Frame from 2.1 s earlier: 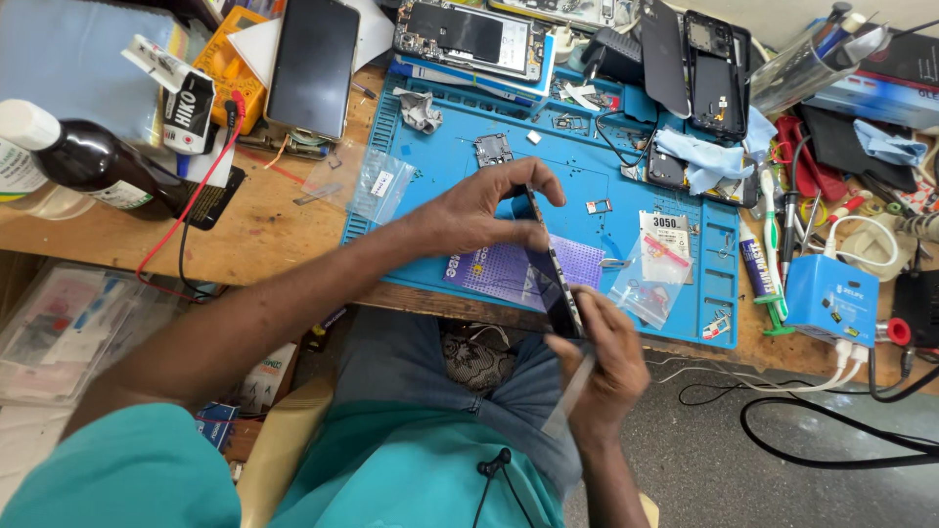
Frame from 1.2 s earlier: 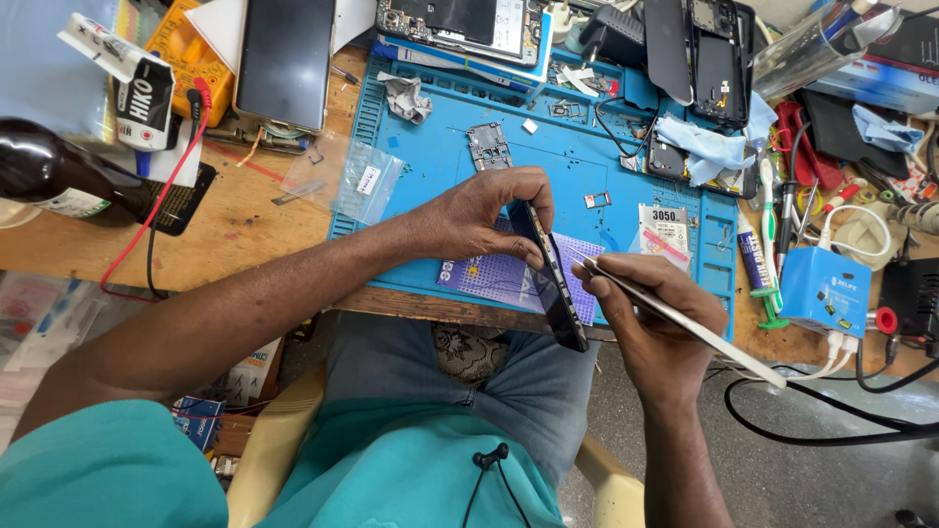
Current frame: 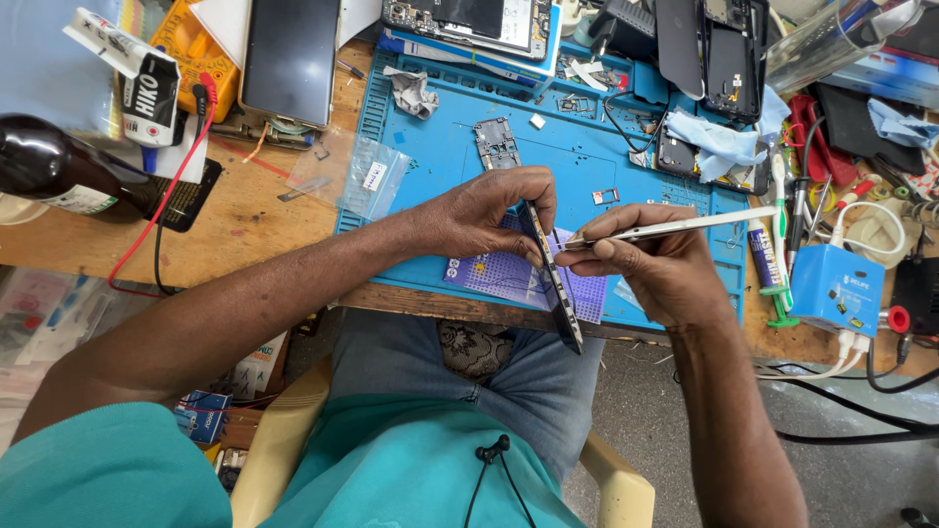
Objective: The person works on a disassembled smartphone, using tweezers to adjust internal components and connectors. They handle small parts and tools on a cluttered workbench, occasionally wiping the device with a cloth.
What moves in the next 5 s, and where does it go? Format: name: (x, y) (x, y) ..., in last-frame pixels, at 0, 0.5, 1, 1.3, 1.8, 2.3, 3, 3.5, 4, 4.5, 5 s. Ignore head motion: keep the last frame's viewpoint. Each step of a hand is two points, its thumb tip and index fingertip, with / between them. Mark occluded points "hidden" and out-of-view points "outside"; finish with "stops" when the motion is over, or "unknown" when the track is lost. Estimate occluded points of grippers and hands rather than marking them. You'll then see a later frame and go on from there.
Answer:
long metal tweezers: (671, 227) (671, 243) (642, 250) (645, 265) (635, 316) (626, 315) (623, 308) (621, 307) (611, 311) (617, 300) (620, 294)
left hand: (538, 273)/(538, 231) (536, 272)/(537, 233) (535, 275)/(537, 236) (537, 273)/(538, 234) (538, 270)/(539, 231) (537, 270)/(539, 231) (539, 271)/(542, 230) (539, 270)/(542, 229) (539, 271)/(541, 230) (543, 268)/(555, 221) (541, 270)/(550, 222)
right hand: (601, 245)/(589, 233) (596, 254)/(590, 241) (597, 257)/(590, 244) (593, 263)/(591, 250) (571, 278)/(576, 263) (571, 278)/(576, 264) (567, 269)/(573, 255) (564, 266)/(570, 251) (557, 266)/(565, 253) (562, 261)/(568, 245) (568, 258)/(574, 242)

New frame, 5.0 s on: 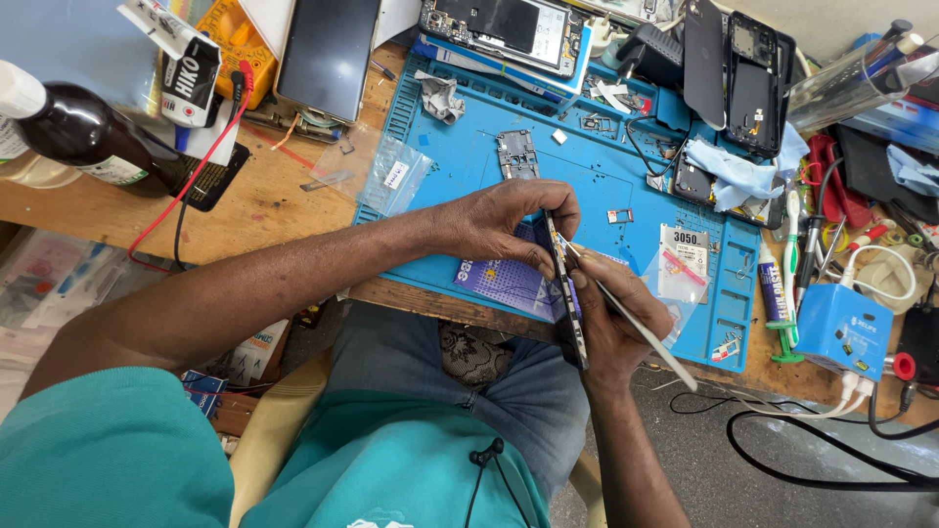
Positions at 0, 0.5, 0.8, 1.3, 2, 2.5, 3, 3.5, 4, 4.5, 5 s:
long metal tweezers: (628, 314) (627, 325) (620, 316) (633, 303) (643, 303) (598, 392) (588, 365) (611, 384) stops
left hand: (551, 283)/(564, 236) (552, 283)/(563, 238) (552, 285)/(563, 236) (550, 288)/(584, 231) (549, 291)/(596, 214) (553, 282)/(580, 214) (488, 286)/(507, 259) (492, 281)/(499, 273) (511, 271)/(511, 262) (522, 268)/(513, 262) (516, 276)/(513, 264)
right hand: (578, 273)/(586, 258) (574, 277)/(581, 261) (569, 268)/(577, 252) (582, 264)/(590, 245) (597, 265)/(602, 246) (576, 334)/(600, 326) (572, 331)/(575, 338) (575, 347)/(587, 331) (577, 342)/(588, 318) (567, 349)/(586, 320) (568, 364)/(591, 329)

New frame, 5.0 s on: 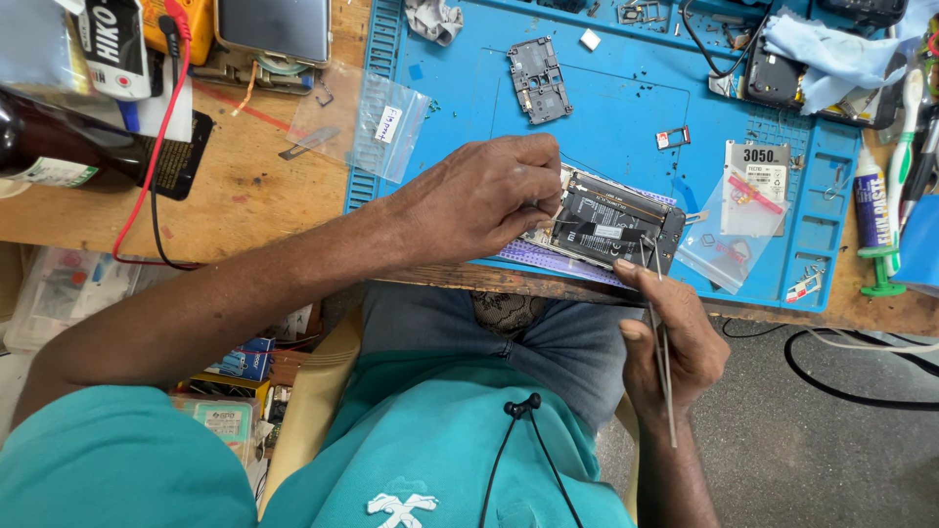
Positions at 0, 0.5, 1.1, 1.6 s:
long metal tweezers: (662, 340) (655, 313) (626, 290) (640, 288)
left hand: (546, 223)/(543, 211) (516, 264)/(560, 168) (535, 257)/(569, 194) (535, 250)/(546, 208)
right hand: (614, 319)/(640, 277) (621, 265)/(655, 241) (588, 256)/(593, 230) (601, 249)/(601, 232)

